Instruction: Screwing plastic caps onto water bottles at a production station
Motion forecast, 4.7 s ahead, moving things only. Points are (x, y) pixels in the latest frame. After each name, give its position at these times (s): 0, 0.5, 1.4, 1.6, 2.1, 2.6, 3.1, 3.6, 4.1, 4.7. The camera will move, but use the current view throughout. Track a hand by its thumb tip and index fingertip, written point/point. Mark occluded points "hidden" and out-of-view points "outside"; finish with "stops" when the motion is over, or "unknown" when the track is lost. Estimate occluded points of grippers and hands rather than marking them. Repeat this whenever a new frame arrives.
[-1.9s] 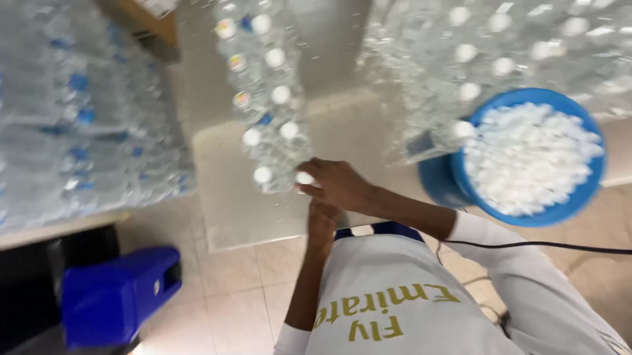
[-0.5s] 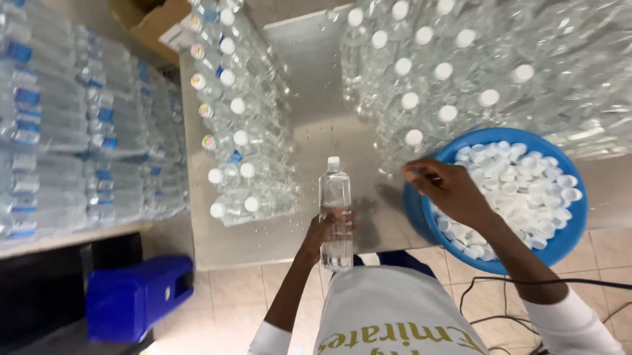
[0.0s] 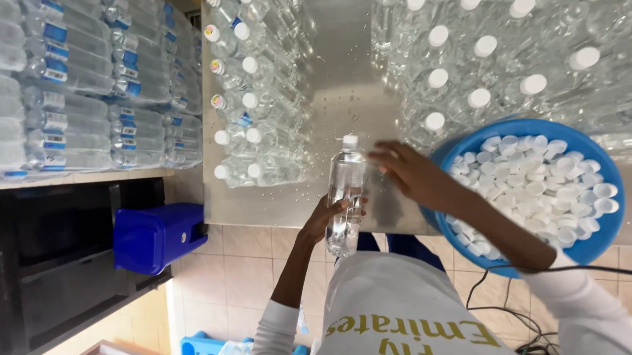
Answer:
clear water bottle with white cap: (347, 197) (316, 244) (329, 238) (307, 231) (217, 224) (222, 213) stops
clear water bottle with white cap: hidden hidden hidden hidden hidden (382, 12) (335, 109) (331, 215) (319, 235) (337, 235)
left hand: (358, 200)/(355, 186) (320, 255)/(346, 223) (334, 259)/(334, 219) (333, 244)/(320, 208) (277, 203)/(249, 193) (288, 225)/(285, 230) (332, 214)/(320, 186) (344, 213)/(368, 186) (335, 237)/(358, 207) (357, 255)/(351, 215)
right hand: (386, 169)/(371, 157) (363, 211)/(356, 192) (395, 202)/(409, 218) (358, 200)/(373, 217) (220, 230)/(222, 213) outside (338, 73)/(348, 56) (352, 179)/(355, 152) (373, 187)/(406, 203) (399, 207)/(406, 222)

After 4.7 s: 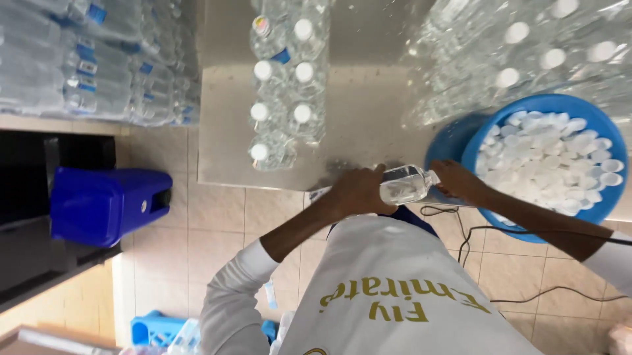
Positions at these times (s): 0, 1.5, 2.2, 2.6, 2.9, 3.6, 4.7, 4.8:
clear water bottle with white cap: (380, 190) (302, 154) stops
clear water bottle with white cap: (464, 99) (424, 131) (411, 187) (394, 205) (408, 167) (346, 19) (350, 23) (350, 23)
clear water bottle with white cap: outside outside outside outside outside outside (424, 105) (424, 136)
left hand: (399, 212)/(386, 174) (419, 165)/(401, 115) (392, 215)/(410, 175) (403, 213)/(410, 178) (406, 194)/(408, 148) (375, 173)/(363, 153) (414, 158)/(392, 85) (410, 175)/(412, 103)
right hand: (431, 168)/(434, 184) (443, 118)/(457, 109) (467, 158)/(480, 178) (461, 182)/(472, 185) (462, 149)/(470, 167) outside (450, 89)/(456, 64) (461, 112)/(460, 90)

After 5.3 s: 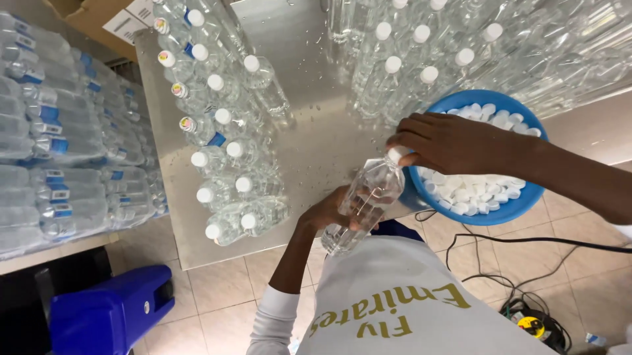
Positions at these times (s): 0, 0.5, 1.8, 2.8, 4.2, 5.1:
clear water bottle with white cap: (365, 202) (355, 215) (368, 268) (346, 169) (269, 112) (269, 112)
clear water bottle with white cap: (376, 93) (376, 93) (376, 93) (376, 93) (346, 174) (338, 196)
left hand: (356, 227)/(378, 194) (358, 244)/(369, 193) (338, 261)/(370, 261) (363, 187)/(325, 156) (355, 209)/(336, 147) (341, 189)/(344, 181)
right hand: (399, 161)/(398, 145) (394, 174)/(391, 155) (431, 258)/(431, 233) (345, 153)/(353, 140) (352, 154)/(354, 143) (336, 151)/(323, 146)

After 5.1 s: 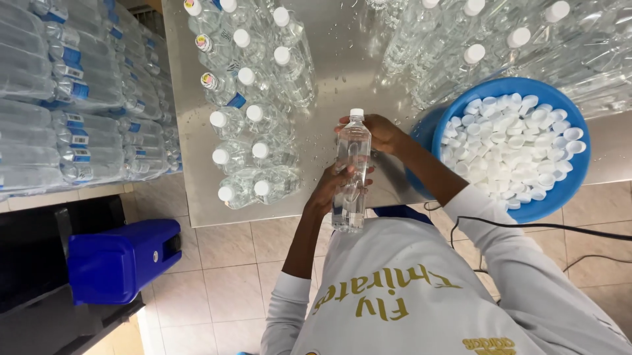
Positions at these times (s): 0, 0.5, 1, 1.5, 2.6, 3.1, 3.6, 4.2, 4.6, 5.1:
clear water bottle with white cap: (351, 174) (356, 179) (363, 194) (373, 202) (312, 140) (295, 111) stops
clear water bottle with white cap: (406, 41) (406, 41) (406, 41) (406, 41) (406, 41) (408, 39) (362, 111) (372, 174) (402, 163) (397, 172)
left hand: (356, 166)/(359, 159) (346, 190)/(369, 168) (351, 204)/(385, 182) (351, 210)/(377, 187) (343, 148)/(306, 145) (347, 159)/(338, 148) (371, 164)/(342, 114) (373, 196)/(393, 157) (413, 187)/(396, 138) (405, 202)/(398, 146)
right hand: (355, 128)/(341, 121) (390, 125)/(378, 120) (399, 151)/(393, 136) (404, 153)/(418, 148) (296, 131)/(301, 116) outside (376, 100)/(387, 83) (415, 129)/(426, 119) (436, 112)/(456, 125) (431, 145)/(425, 120)

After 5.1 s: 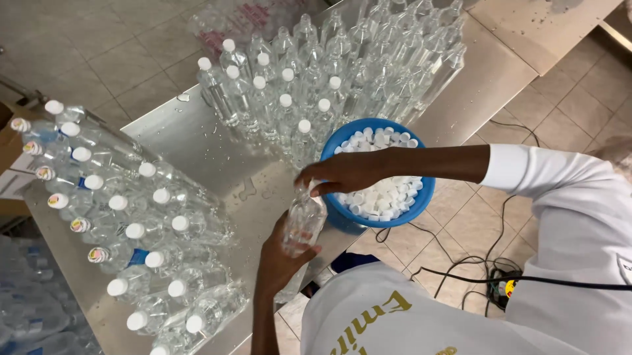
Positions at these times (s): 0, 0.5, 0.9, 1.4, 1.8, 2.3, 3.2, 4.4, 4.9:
clear water bottle with white cap: (302, 229) (302, 257) (300, 281) (278, 257) (226, 268) (193, 257) stops
clear water bottle with white cap: (303, 148) (303, 148) (303, 148) (303, 148) (303, 148) (292, 153) (267, 254) (286, 258) (294, 284)
left hand: (323, 249)/(294, 210) (310, 276)/(304, 230) (321, 299)/(313, 246) (314, 246)/(280, 221) (268, 263)/(247, 271) (255, 249)/(238, 250) (274, 248)/(264, 236) (294, 278)/(289, 235) (295, 306)/(317, 256)
right hand: (311, 196)/(298, 181) (304, 210)/(325, 198) (337, 220)/(335, 217) (296, 197)/(308, 199) (217, 270)/(218, 253) (291, 140)/(303, 125) (274, 189)/(273, 188) (292, 208)/(313, 195) (321, 246)/(312, 224)

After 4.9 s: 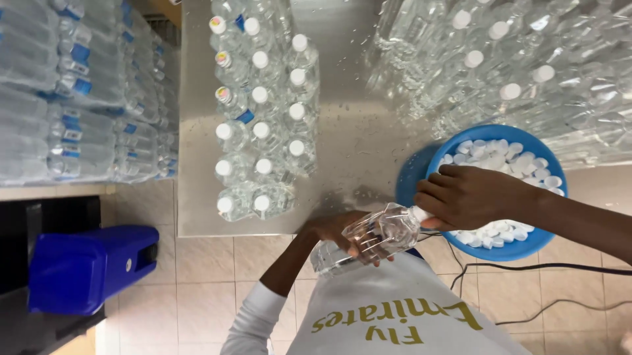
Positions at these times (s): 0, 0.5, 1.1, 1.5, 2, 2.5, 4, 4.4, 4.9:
clear water bottle with white cap: (367, 239) (367, 237) (357, 200) (308, 189) (300, 86) stops
clear water bottle with white cap: hidden hidden hidden hidden (397, 15) hidden (382, 18) (347, 95) (373, 179)
left hand: (354, 255)/(396, 228) (364, 254)/(390, 222) (364, 217)/(346, 182) (325, 204)/(313, 192) (321, 188)/(303, 185) (323, 165)/(303, 163) (343, 158)/(324, 143) (364, 149)/(324, 94) (379, 175)/(386, 170)
right hand: (420, 228)/(424, 202) (431, 190)/(412, 185) (373, 178)/(377, 174) (300, 193)/(305, 170) unknown

